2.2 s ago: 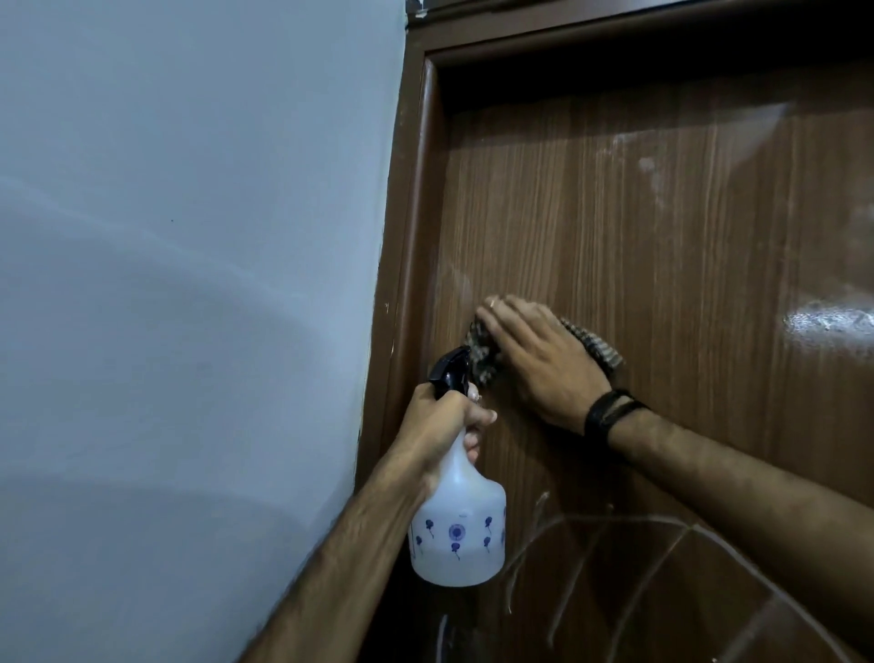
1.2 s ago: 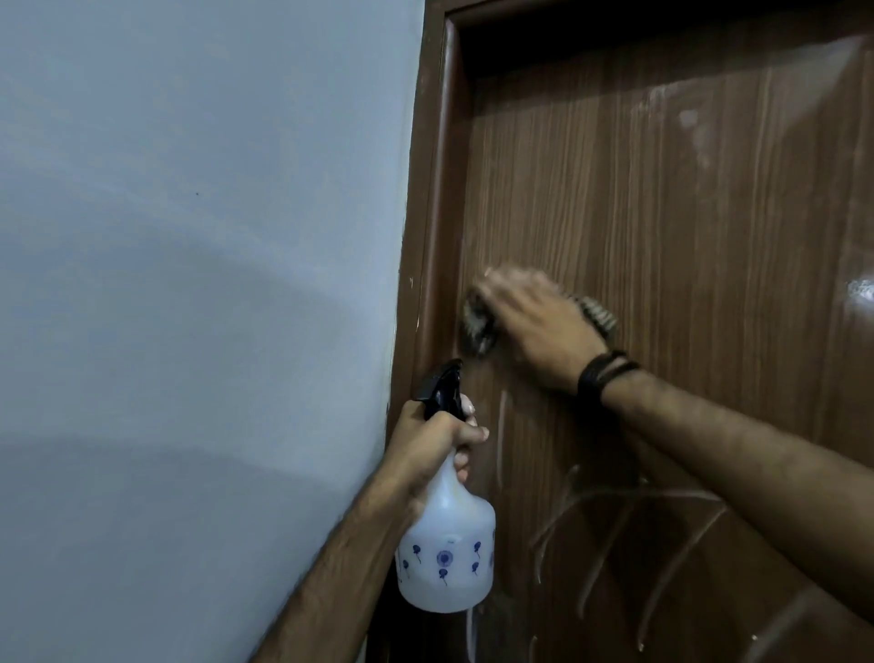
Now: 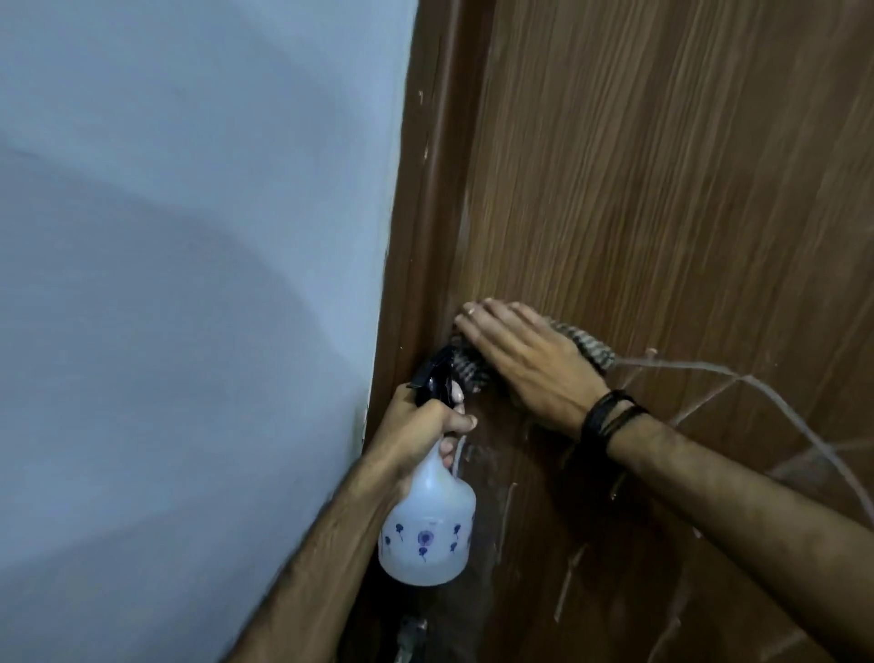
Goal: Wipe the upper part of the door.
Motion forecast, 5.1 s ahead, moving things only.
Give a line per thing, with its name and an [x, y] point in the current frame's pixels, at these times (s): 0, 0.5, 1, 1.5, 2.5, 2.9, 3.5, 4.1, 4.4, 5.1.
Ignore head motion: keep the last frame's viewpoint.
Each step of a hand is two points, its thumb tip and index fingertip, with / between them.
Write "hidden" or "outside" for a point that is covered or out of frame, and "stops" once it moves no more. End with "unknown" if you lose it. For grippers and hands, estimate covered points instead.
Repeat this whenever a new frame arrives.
white spray bottle with black trigger: [429, 506] [423, 491] [425, 519] [503, 577] [545, 626] [472, 592] [430, 608] [419, 610] [421, 617] [425, 638]
black and white checkered cloth: [478, 361] [469, 227] [496, 242] [669, 305] [600, 325] [530, 429] [476, 434] [517, 441] [458, 318] [449, 353]
left hand: [468, 425]/[465, 403] [464, 409]/[461, 387] [469, 436]/[466, 413] [550, 501]/[549, 474] [574, 534]/[574, 507] [514, 514]/[514, 494] [468, 526]/[457, 508] [452, 518]/[446, 498] [455, 527]/[449, 503] [462, 549]/[458, 524]
right hand: [505, 355]/[473, 311] [498, 235]/[480, 203] [527, 255]/[505, 218] [713, 315]/[705, 253] [641, 335]/[635, 273] [565, 436]/[541, 387] [506, 437]/[480, 395] [460, 450]/[441, 429] [493, 328]/[471, 291] [474, 353]/[455, 335]

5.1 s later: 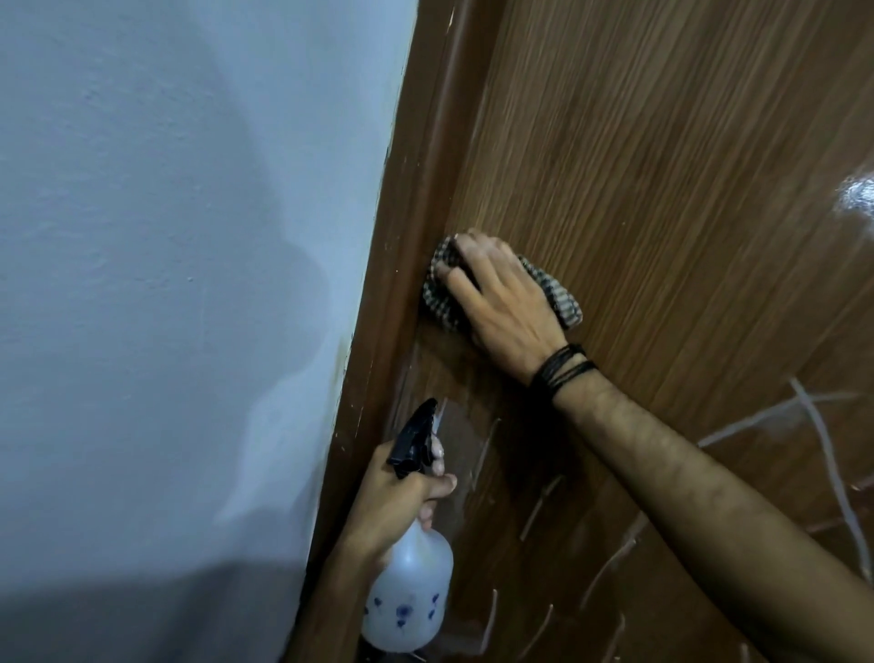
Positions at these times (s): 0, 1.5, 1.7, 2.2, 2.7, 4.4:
white spray bottle with black trigger: [411, 566] [411, 613] [419, 621] [405, 619] [388, 612] [581, 653]
black and white checkered cloth: [447, 283] [513, 337] [490, 397] [448, 369] [436, 393] [746, 500]
left hand: [449, 483]/[447, 460] [443, 525]/[436, 507] [451, 535]/[449, 514] [440, 534]/[437, 515] [423, 525]/[419, 505] [623, 582]/[630, 562]
right hand: [474, 286]/[454, 263] [543, 342]/[529, 305] [522, 409]/[502, 371] [474, 380]/[464, 337] [467, 393]/[446, 356] [769, 510]/[810, 479]

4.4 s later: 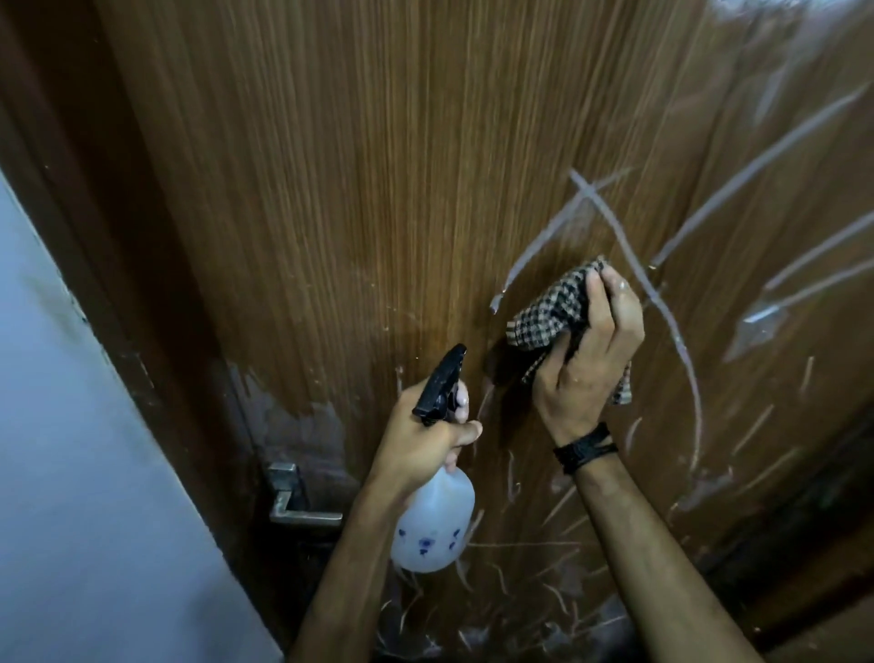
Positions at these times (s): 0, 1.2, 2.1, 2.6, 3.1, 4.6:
white spray bottle with black trigger: [436, 502] [367, 534] [255, 566] [269, 574] [497, 488] [541, 413]
black and white checkered cloth: [557, 314] [440, 319] [273, 308] [416, 334] [666, 322] [694, 162]
left hand: [471, 428]/[470, 409] [396, 446]/[387, 428] [300, 470]/[282, 454] [320, 477]/[309, 456] [550, 415]/[549, 393] [586, 340]/[591, 312]
right hand: [580, 317]/[603, 274] [470, 324]/[463, 276] [308, 306]/[269, 262] [442, 344]/[437, 291] [692, 331]/[722, 282] [721, 172]/[776, 96]

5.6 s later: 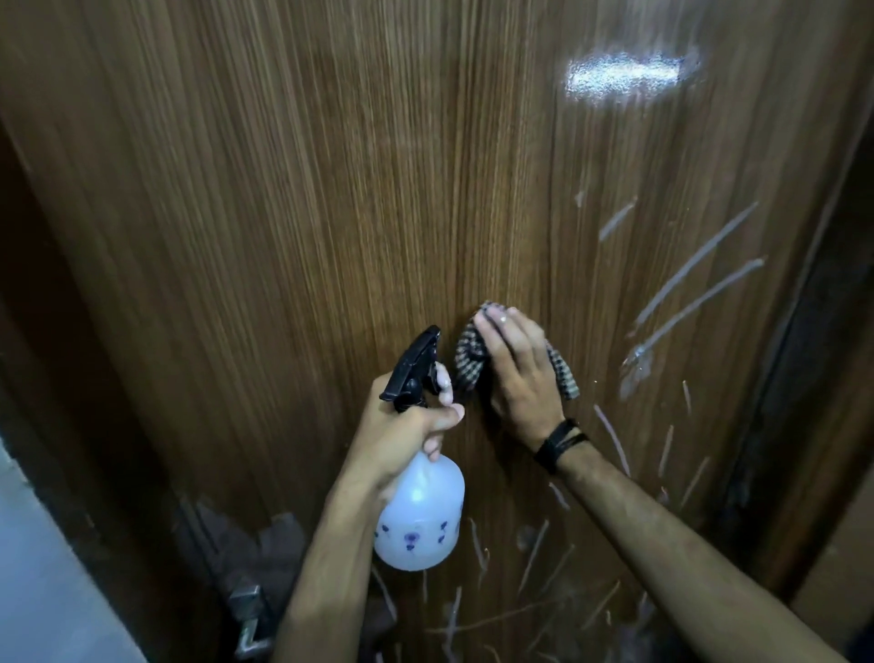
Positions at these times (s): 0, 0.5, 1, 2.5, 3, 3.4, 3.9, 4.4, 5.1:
white spray bottle with black trigger: [421, 491] [544, 443] [598, 414] [662, 443] [664, 437] [658, 425] [659, 457] [651, 521] [613, 562]
black and white checkered cloth: [477, 354] [674, 295] [680, 193] [782, 276] [691, 293] [705, 209] [712, 226] [672, 327] [647, 323]
left hand: [456, 414]/[453, 388] [591, 371]/[594, 346] [618, 338]/[620, 314] [694, 381]/[703, 358] [690, 377]/[698, 352] [681, 362]/[687, 336] [672, 387]/[678, 365] [654, 444]/[658, 421] [626, 489]/[629, 468]
right hand: [498, 352]/[486, 311] [696, 305]/[726, 253] [701, 195]/[726, 139] [802, 291]/[839, 242] [704, 302]/[724, 256] [726, 217]/[756, 160] [729, 234]/[761, 181] [683, 327]/[710, 285] [667, 328]/[680, 286]

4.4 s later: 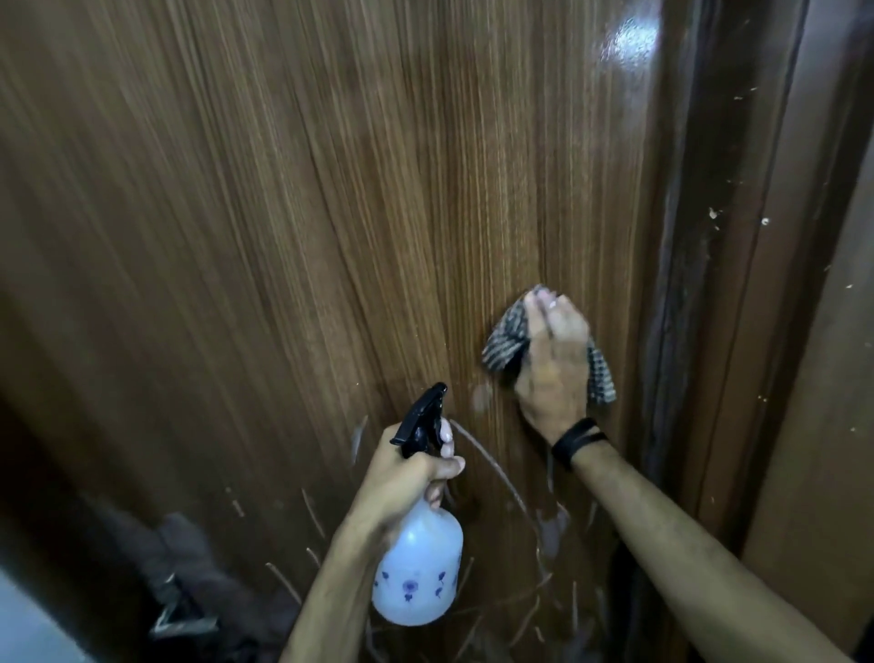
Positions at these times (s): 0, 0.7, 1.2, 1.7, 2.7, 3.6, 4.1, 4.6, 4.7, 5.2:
white spray bottle with black trigger: [421, 547] [395, 584] [339, 607] [323, 618] [285, 648] outside outside outside outside outside
black and white checkered cloth: [512, 338] [480, 335] [425, 407] [380, 419] [305, 466] [298, 493] [276, 538] [289, 504] [286, 498] [250, 498]
left hand: [456, 465]/[454, 442] [436, 510]/[435, 488] [378, 527]/[372, 503] [360, 543]/[354, 521] [320, 560]/[311, 544] [280, 626]/[275, 605] [236, 631]/[226, 617] [234, 611]/[224, 597] [227, 615]/[217, 599] [207, 626]/[193, 612]
right hand: [536, 336]/[539, 292] [507, 338]/[505, 295] [457, 405]/[436, 364] [417, 412]/[384, 377] [335, 456]/[297, 438] [329, 474]/[292, 454] [303, 525]/[263, 515] [259, 533]/[225, 526] [258, 519]/[223, 511] [213, 524]/[182, 510]

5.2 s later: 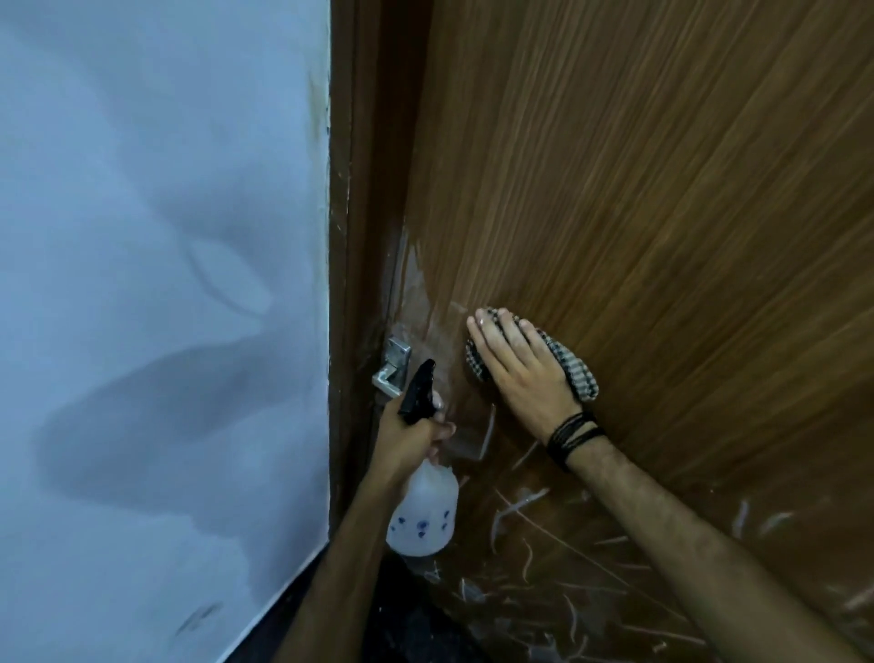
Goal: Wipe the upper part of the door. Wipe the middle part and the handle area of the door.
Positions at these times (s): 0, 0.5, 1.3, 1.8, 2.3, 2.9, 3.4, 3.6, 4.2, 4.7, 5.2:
white spray bottle with black trigger: [425, 493] [385, 472] [352, 443] [347, 445] [346, 448] [351, 461] [359, 474] [382, 489] [553, 563] [650, 649] [640, 655]
black and white checkered cloth: [553, 353] [487, 311] [469, 322] [458, 323] [397, 272] [399, 256] [455, 335] [494, 366] [825, 542] outside [761, 553]
left hand: [449, 430]/[445, 410] [419, 414]/[417, 392] [390, 387]/[382, 371] [387, 391]/[384, 373] [385, 395]/[383, 374] [390, 405]/[389, 387] [400, 421]/[397, 401] [427, 441]/[426, 423] [617, 541]/[626, 523] [718, 626]/[737, 605] [698, 619]/[710, 611]
right hand: [504, 349]/[482, 313] [434, 320]/[410, 286] [425, 332]/[412, 310] [410, 321]/[404, 304] [420, 272]/[410, 248] [425, 265]/[411, 232] [477, 340]/[467, 312] [515, 369]/[506, 344] [842, 560]/outside outside [758, 577]/[796, 575]

